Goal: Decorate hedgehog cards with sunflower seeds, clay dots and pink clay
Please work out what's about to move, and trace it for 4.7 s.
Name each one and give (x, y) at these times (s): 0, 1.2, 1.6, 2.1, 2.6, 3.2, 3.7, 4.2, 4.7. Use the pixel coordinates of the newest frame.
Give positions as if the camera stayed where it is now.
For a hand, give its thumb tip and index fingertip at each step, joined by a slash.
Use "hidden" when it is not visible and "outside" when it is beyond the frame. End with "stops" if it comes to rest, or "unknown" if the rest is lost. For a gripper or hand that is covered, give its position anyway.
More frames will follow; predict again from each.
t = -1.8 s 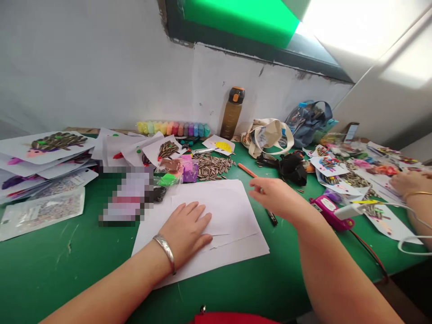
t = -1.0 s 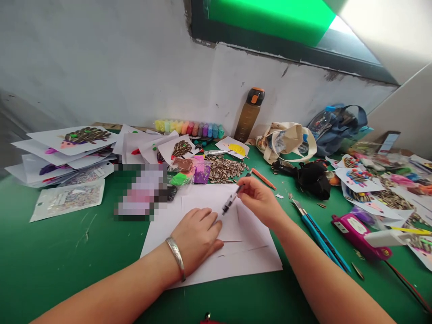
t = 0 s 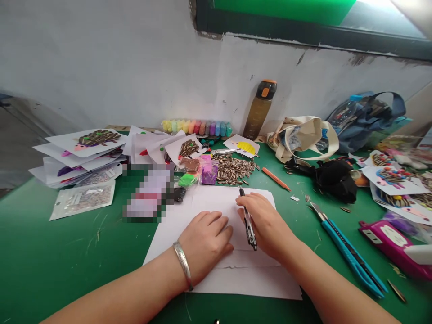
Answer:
black pen: (247, 219) (243, 221) (249, 218) (260, 202) (274, 199) (282, 197) (268, 203) (261, 203) (264, 199)
left hand: (233, 242)/(231, 235) (218, 238)/(218, 209) (208, 237)/(210, 207) (218, 241)/(217, 214) (224, 247)/(223, 215) (217, 239)/(221, 212) (224, 245)/(227, 219) (223, 245)/(225, 217) (215, 238)/(219, 211)
right hand: (244, 211)/(237, 209) (249, 221)/(239, 221) (243, 213)/(238, 208) (257, 193)/(240, 192) (271, 189)/(255, 186) (279, 187)/(262, 183) (262, 192)/(249, 190) (246, 197)/(242, 193) (250, 193)/(246, 191)

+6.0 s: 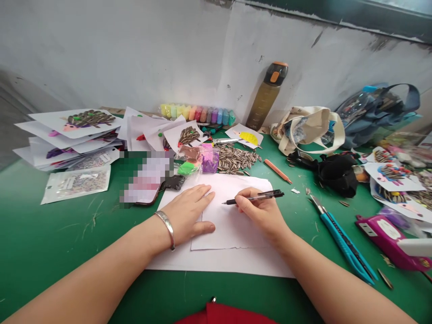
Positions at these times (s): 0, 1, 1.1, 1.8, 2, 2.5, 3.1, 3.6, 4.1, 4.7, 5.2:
black pen: (253, 198) (249, 200) (248, 200) (247, 201) (247, 200) (249, 198) (251, 197) (254, 195) (256, 194) (263, 192) (267, 189)
right hand: (237, 197)/(237, 205) (234, 202)/(232, 203) (233, 202)/(231, 203) (233, 203)/(230, 204) (233, 201)/(230, 204) (235, 199)/(232, 203) (236, 197)/(235, 202) (239, 194)/(237, 199) (241, 193)/(239, 198) (248, 191)/(247, 197) (252, 191)/(253, 198)

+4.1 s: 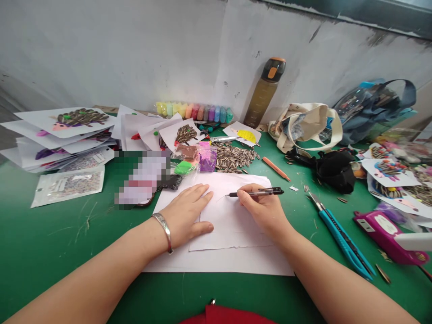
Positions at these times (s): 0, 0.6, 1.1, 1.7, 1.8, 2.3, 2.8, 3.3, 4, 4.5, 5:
black pen: (254, 193) (261, 190) (265, 188) (271, 187) (272, 187) (275, 187) (280, 187) (252, 204) (249, 204) (255, 200) (261, 196)
right hand: (239, 192)/(237, 197) (246, 190)/(246, 196) (250, 190)/(252, 197) (258, 191)/(258, 197) (259, 190)/(259, 196) (263, 193)/(262, 198) (262, 189)/(263, 198) (235, 207)/(232, 210) (235, 207)/(233, 213) (242, 205)/(241, 210) (252, 203)/(251, 208)

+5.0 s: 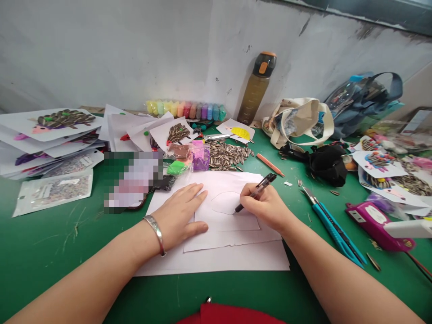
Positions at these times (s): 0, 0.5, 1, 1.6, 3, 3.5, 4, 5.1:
black pen: (255, 193) (261, 187) (263, 184) (266, 180) (267, 183) (242, 208) (240, 209) (236, 212)
right hand: (246, 201)/(245, 206) (253, 195)/(253, 199) (255, 191)/(258, 196) (256, 187)/(259, 192) (248, 182)/(244, 180) (226, 205)/(223, 207) (224, 206)/(222, 208) (220, 210)/(216, 210)

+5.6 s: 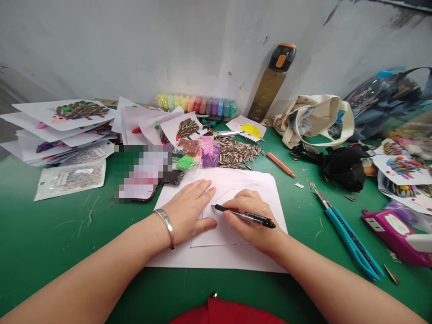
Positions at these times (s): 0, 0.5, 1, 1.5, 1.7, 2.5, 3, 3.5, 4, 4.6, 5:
black pen: (244, 215) (250, 212) (255, 207) (278, 191) (290, 194) (269, 209) (268, 210) (268, 211) (268, 213) (269, 209) (277, 202)
right hand: (227, 212)/(221, 211) (234, 209)/(230, 215) (241, 205)/(239, 212) (258, 188)/(255, 191) (265, 191)/(258, 189) (251, 208)/(248, 212) (251, 208)/(248, 213) (251, 210)/(249, 217) (252, 213)/(251, 222) (253, 208)/(252, 216) (261, 201)/(260, 211)

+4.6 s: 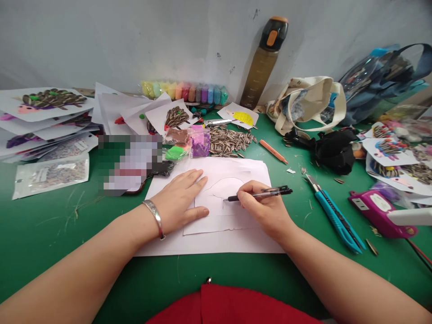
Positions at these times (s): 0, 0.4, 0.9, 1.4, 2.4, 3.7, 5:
black pen: (258, 194) (266, 188) (270, 188) (270, 189) (274, 184) (272, 164) hidden
right hand: (243, 195)/(242, 203) (250, 188)/(250, 197) (256, 191)/(256, 199) (256, 194)/(256, 200) (258, 185)/(260, 193) (272, 171)/(272, 156) (198, 135)/(197, 126)

